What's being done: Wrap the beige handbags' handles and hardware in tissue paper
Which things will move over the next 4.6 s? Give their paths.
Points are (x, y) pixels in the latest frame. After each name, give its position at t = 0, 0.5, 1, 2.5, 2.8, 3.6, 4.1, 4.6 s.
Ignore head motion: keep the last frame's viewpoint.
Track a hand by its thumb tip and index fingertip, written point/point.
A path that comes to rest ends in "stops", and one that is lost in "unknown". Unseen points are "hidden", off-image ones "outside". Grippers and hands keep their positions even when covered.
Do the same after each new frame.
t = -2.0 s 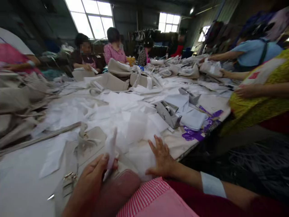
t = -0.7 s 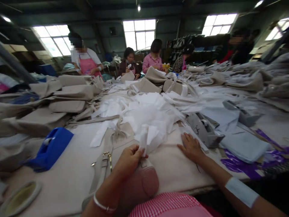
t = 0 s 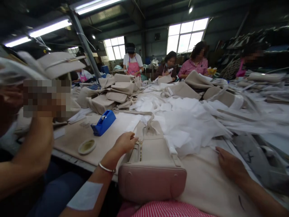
beige handbag with straps: (153, 164) (152, 163) (155, 165) hidden (139, 167) (139, 157) (146, 163) (147, 174)
left hand: (140, 140)/(138, 138) (139, 148)/(133, 149) (139, 140)/(139, 140) (122, 115)/(129, 117) (103, 138)/(103, 136) (130, 132)/(129, 128) (122, 129)/(123, 126) (131, 142)/(134, 141)

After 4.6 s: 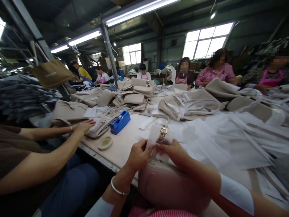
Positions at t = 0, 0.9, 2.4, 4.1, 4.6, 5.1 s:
beige handbag with straps: (172, 180) (176, 180) (166, 163) hidden hidden (183, 170)
small white tissue sheet: (157, 136) (163, 140) (161, 138) hidden hidden (171, 139)
left hand: (153, 145)/(155, 144) (164, 136)/(166, 137) (161, 137)/(163, 142) unknown
right hand: (156, 144)/(157, 144) (160, 138)/(163, 142) (168, 133)/(165, 124) outside outside unknown

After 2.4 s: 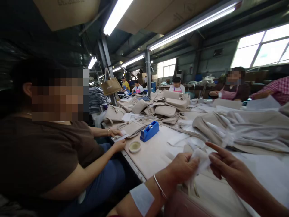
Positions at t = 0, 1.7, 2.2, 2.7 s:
beige handbag with straps: (205, 196) hidden hidden outside
small white tissue sheet: (200, 162) hidden hidden (215, 168)

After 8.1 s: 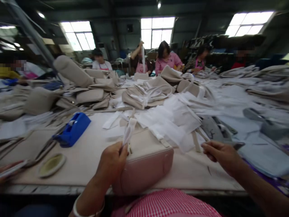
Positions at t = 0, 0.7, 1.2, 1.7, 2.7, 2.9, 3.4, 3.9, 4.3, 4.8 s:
beige handbag with straps: (144, 160) (142, 172) (151, 139) (142, 166) (142, 158) (142, 155) (141, 152) (141, 149) (144, 158) (165, 203)
small white tissue sheet: (129, 133) (133, 135) (124, 135) (123, 134) (119, 146) stops
left hand: (126, 146)/(125, 154) (123, 150)/(120, 138) unknown
right hand: (202, 146)/(203, 152) (127, 146)/(130, 152) (128, 145)/(129, 149) (130, 146)/(131, 148) (146, 133)/(144, 135) (142, 135)/(140, 139) (138, 134)/(137, 138) (137, 134)/(136, 136) (132, 132)/(132, 134) (124, 108)/(91, 124)

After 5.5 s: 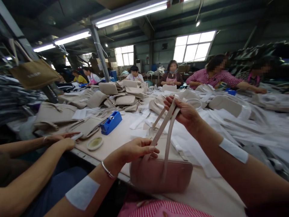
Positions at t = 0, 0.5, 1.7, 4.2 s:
beige handbag with straps: (162, 166) (161, 163) (155, 150) (162, 161)
left hand: (157, 147)/(160, 147) (161, 147)/(162, 153) (108, 135)/(107, 134) (100, 143)/(96, 136)
right hand: (174, 99)/(170, 96) (184, 91)/(176, 88) (158, 130)/(156, 132) (163, 130)/(159, 132)

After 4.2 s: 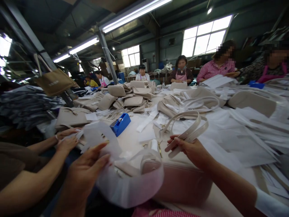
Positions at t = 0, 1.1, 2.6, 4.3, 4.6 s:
beige handbag with straps: (176, 172) (184, 166) (181, 171) (182, 169) (182, 168)
long white tissue strip: (124, 184) (171, 168) (171, 171) (167, 160) (169, 162)
left hand: (110, 150)/(106, 141) (163, 148)/(158, 150) (163, 138)/(162, 137) (159, 149)/(157, 155) (160, 148)/(157, 155)
right hand: (175, 136)/(171, 137) (184, 125)/(176, 126) (179, 137)/(168, 148) (194, 111)/(166, 118) (188, 116)/(165, 122)

